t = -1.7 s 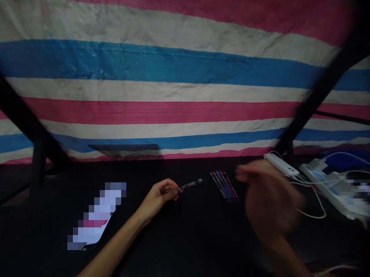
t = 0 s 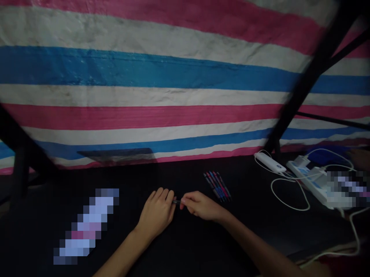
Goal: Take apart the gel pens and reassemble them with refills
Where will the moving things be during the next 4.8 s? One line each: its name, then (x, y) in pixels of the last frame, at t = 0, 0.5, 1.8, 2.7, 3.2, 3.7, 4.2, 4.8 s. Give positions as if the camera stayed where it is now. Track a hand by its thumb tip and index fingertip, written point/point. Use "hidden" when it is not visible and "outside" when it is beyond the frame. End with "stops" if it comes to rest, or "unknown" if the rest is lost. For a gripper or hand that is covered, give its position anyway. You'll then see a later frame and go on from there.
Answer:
grey gel pen: (177, 202) (177, 203) (179, 208) (183, 197) (181, 198) (179, 191) (181, 188) (179, 187)
left hand: (172, 202)/(173, 201) (174, 194)/(167, 201) (178, 197)/(178, 199) (180, 201)/(184, 196) (175, 198)/(177, 202) (171, 192)/(169, 188) stops
right hand: (182, 200)/(182, 211) (183, 199)/(194, 210) (176, 215)/(185, 220) (185, 201)/(191, 204) (187, 202)/(187, 200) (190, 192)/(192, 197) (191, 189)/(193, 188) (194, 184)/(196, 190)

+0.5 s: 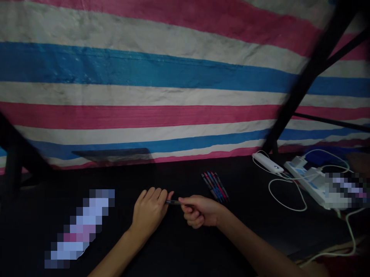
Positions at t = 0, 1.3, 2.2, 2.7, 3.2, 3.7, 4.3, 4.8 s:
grey gel pen: (173, 202) (175, 207) (180, 196) (178, 197) (176, 190) (178, 188) stops
left hand: (171, 193)/(164, 201) (175, 196)/(175, 198) (177, 201)/(181, 195) (172, 197)/(174, 201) (168, 191)/(166, 187) stops
right hand: (180, 198)/(191, 209) (172, 214)/(181, 220) (182, 200)/(188, 203) (184, 201)/(184, 199) (187, 192)/(189, 196) (188, 188)/(191, 187) (191, 183)/(193, 189) (191, 185)/(191, 181)

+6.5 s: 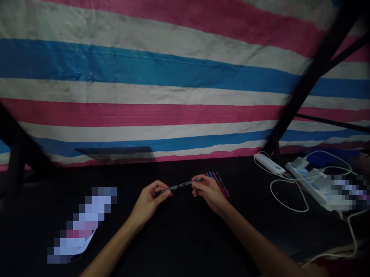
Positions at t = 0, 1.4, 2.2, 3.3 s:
grey gel pen: (181, 185) (180, 188) (183, 192) (181, 204)
left hand: (171, 193)/(168, 191) (171, 193)/(168, 191) (174, 195)/(171, 196) (178, 200)/(177, 213)
right hand: (193, 183)/(193, 181) (189, 187)/(190, 188) (192, 184)/(197, 199) (185, 199)/(188, 203)

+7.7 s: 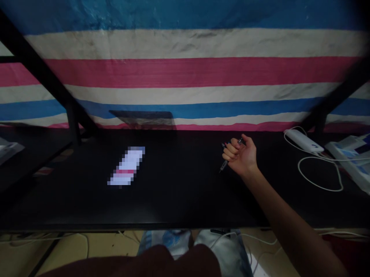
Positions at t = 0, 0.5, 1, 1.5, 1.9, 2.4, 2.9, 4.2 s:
grey gel pen: (231, 155) (233, 151) (246, 155) hidden hidden hidden hidden hidden
bunch of coloured gel pens: (225, 148) (225, 148) (225, 148) (235, 152) (229, 150) (196, 147) (193, 146) (197, 146)
right hand: (240, 136)/(242, 149) (242, 132)/(237, 138) (241, 146)/(241, 144) (231, 148)/(238, 145) (223, 155)/(232, 145) (195, 157)/(195, 140) (191, 158)/(191, 137) (197, 155)/(198, 139)

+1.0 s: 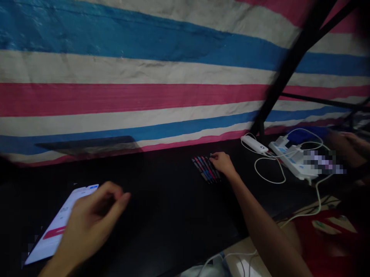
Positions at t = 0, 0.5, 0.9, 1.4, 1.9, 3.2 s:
bunch of coloured gel pens: (206, 169) (205, 169) (200, 168) (167, 171) (163, 172) (167, 170)
left hand: (121, 204)/(116, 207) (158, 182)/(155, 185) (158, 188)/(156, 190) (156, 185)/(159, 173) (152, 183)/(158, 172) (164, 178)/(164, 164)
right hand: (210, 159)/(210, 157) (202, 163)/(208, 158) (195, 171)/(202, 159) (166, 182)/(164, 161) (161, 184)/(159, 160) (168, 179)/(168, 160)

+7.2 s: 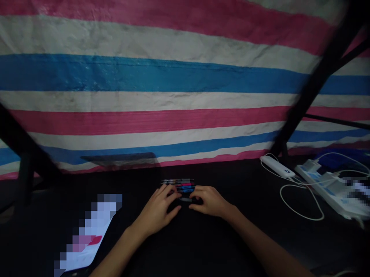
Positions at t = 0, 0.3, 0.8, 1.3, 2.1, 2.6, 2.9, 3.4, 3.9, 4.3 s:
grey gel pen: (184, 199) (185, 198) (179, 196) (179, 191) (182, 194) (182, 191) (182, 194) (181, 199) stops
left hand: (178, 206)/(182, 197) (181, 205)/(185, 198) (185, 200)/(184, 200) (176, 195)/(175, 190) (173, 196)/(176, 192) (173, 194)/(178, 190) (175, 196)/(176, 190) (171, 200)/(172, 200) (171, 203)/(169, 204) (171, 202)/(168, 207)
right hand: (190, 207)/(190, 200) (192, 200)/(190, 199) (188, 207)/(186, 194) (192, 194)/(189, 191) (191, 198)/(191, 202) (193, 189)/(197, 202) (192, 190)/(193, 204) (191, 197)/(195, 207) (190, 203)/(193, 209) (191, 201)/(186, 196)

